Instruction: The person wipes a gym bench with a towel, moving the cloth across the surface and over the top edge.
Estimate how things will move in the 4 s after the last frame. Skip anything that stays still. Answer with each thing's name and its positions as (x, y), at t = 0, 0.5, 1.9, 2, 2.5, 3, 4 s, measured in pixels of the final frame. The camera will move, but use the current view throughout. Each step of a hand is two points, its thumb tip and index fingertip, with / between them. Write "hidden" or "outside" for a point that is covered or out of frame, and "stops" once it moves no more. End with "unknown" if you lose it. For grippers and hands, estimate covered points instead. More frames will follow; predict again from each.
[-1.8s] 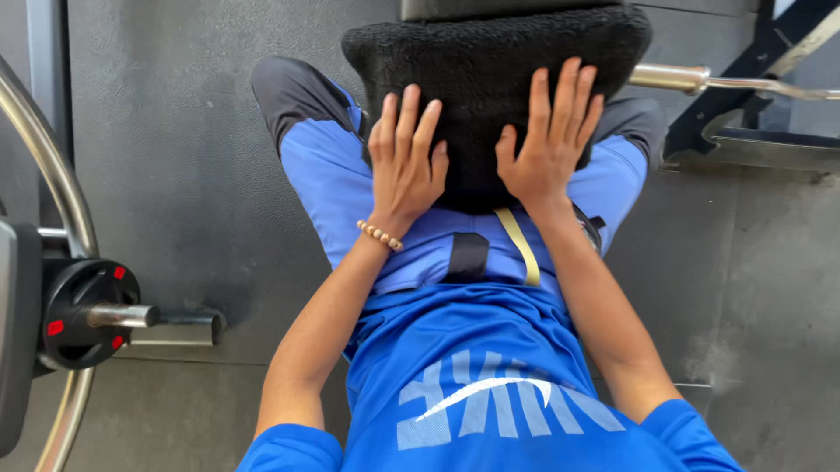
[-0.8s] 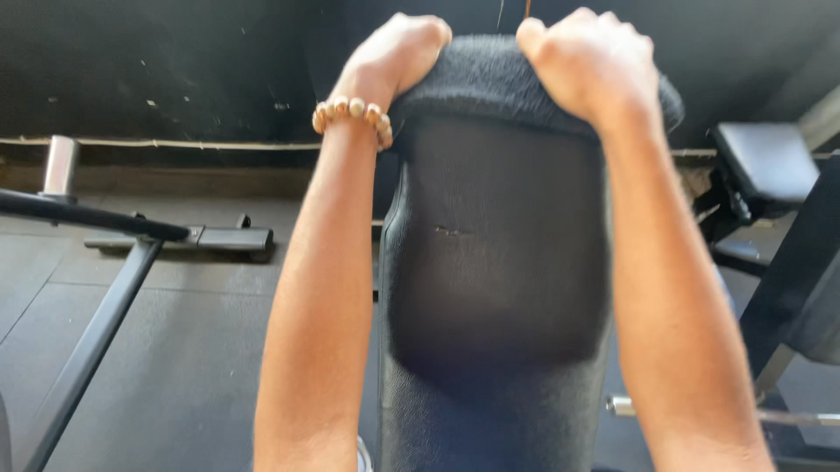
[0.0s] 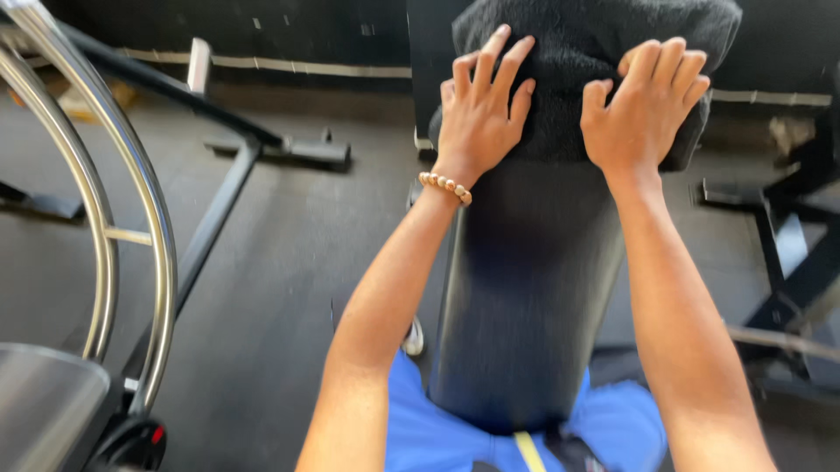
black folded towel: (567, 72) (505, 357) outside outside outside stops
left hand: (536, 91)/(534, 44) (479, 371)/(476, 346) outside outside outside outside outside
right hand: (608, 95)/(629, 87) (538, 386)/(549, 381) outside outside outside outside outside

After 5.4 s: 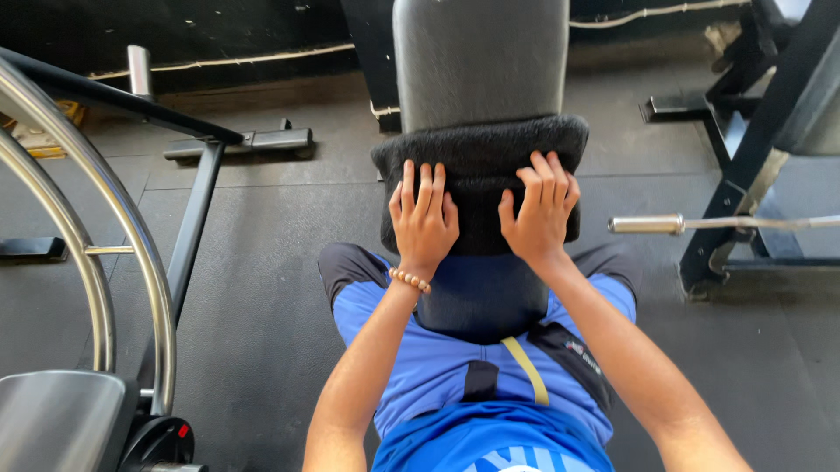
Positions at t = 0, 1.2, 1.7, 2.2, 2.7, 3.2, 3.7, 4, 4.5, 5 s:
black folded towel: (480, 184) (482, 8) outside outside outside (489, 2) (487, 100) (485, 181) (492, 259) (490, 240)
left hand: (446, 200)/(442, 172) outside outside outside outside (449, 5)/outside (454, 119)/(442, 93) (462, 198)/(453, 171) (466, 274)/(456, 250) (464, 259)/(453, 234)
right hand: (509, 197)/(519, 181) outside unknown

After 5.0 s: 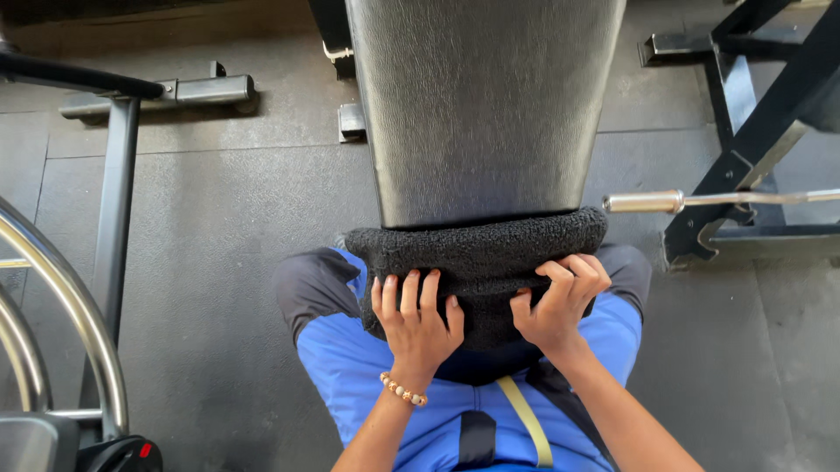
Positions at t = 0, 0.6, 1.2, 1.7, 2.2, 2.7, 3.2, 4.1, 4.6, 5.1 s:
black folded towel: (483, 278) (489, 44) outside outside outside (478, 63) (472, 303) (491, 90) outside outside
left hand: (451, 302)/(437, 273) (446, 76)/outside outside outside outside (432, 87)/(390, 20) (432, 315)/(416, 280) (441, 102)/(416, 32) outside outside
right hand: (534, 293)/(543, 283) (554, 81)/outside outside outside outside (531, 82)/(561, 25) (508, 315)/(522, 283) (520, 114)/(552, 43) unknown

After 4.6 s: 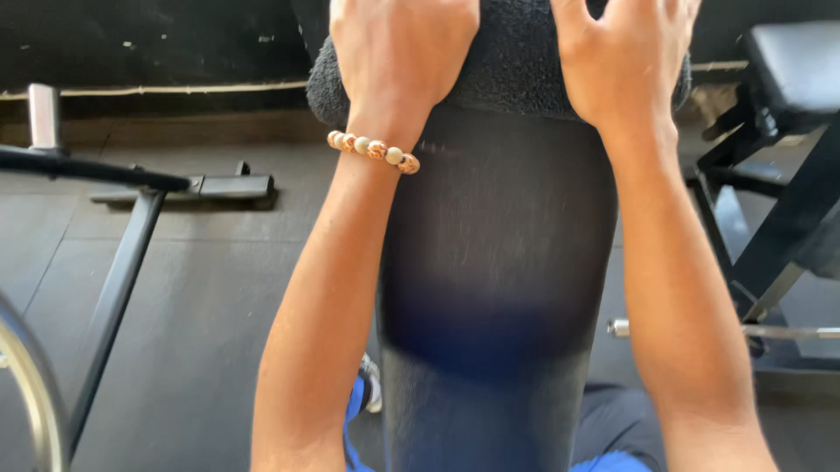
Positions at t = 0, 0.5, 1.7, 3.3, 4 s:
black folded towel: (512, 46) (526, 2) (485, 431) (523, 4) (516, 9)
left hand: (436, 11)/(434, 38) outside (446, 455)/(442, 415) (472, 15)/(461, 24) outside

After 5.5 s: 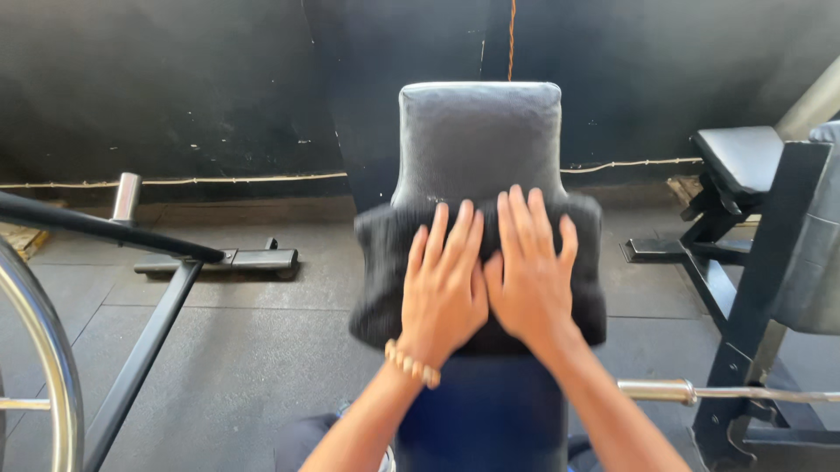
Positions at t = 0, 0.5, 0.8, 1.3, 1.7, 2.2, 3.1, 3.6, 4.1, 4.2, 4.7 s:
black folded towel: (480, 273) (478, 111) (477, 104) (476, 101) (478, 104) (481, 109) (483, 130) (481, 186) (481, 395) outside outside
left hand: (476, 270)/(481, 224) (482, 59)/(464, 81) (468, 54)/(459, 78) (472, 41)/(458, 77) (472, 43)/(458, 79) (474, 45)/(460, 84) (473, 66)/(468, 87) (473, 137)/(470, 158) (475, 375)/(474, 366) (474, 460)/(471, 433) outside/(466, 459)
right hand: (498, 262)/(503, 206) (489, 56)/(510, 71) (476, 48)/(509, 71) (492, 44)/(504, 82) (496, 50)/(504, 87) (495, 50)/(499, 82) (508, 77)/(508, 82) (512, 147)/(512, 138) (506, 375)/(507, 339) (501, 461)/(507, 418) outside/(494, 454)

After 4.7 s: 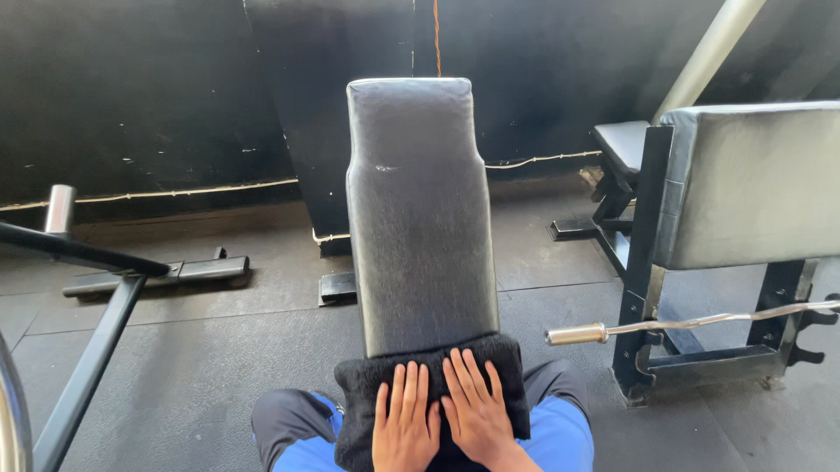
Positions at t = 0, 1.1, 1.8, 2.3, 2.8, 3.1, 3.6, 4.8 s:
black folded towel: (436, 400) (408, 109) (409, 103) (411, 103) (411, 104) (411, 102) (411, 104) (418, 193)
left hand: (437, 410)/(425, 374) (398, 60)/(387, 86) (399, 54)/(392, 86) (400, 54)/(394, 79) (400, 52)/(394, 77) (399, 50)/(395, 72) (398, 55)/(395, 73) (409, 169)/(407, 187)
right hand: (447, 405)/(447, 369) (405, 60)/(417, 87) (413, 56)/(423, 81) (419, 58)/(428, 78) (419, 53)/(427, 78) (422, 56)/(428, 78) (423, 58)/(429, 80) (438, 167)/(441, 181)

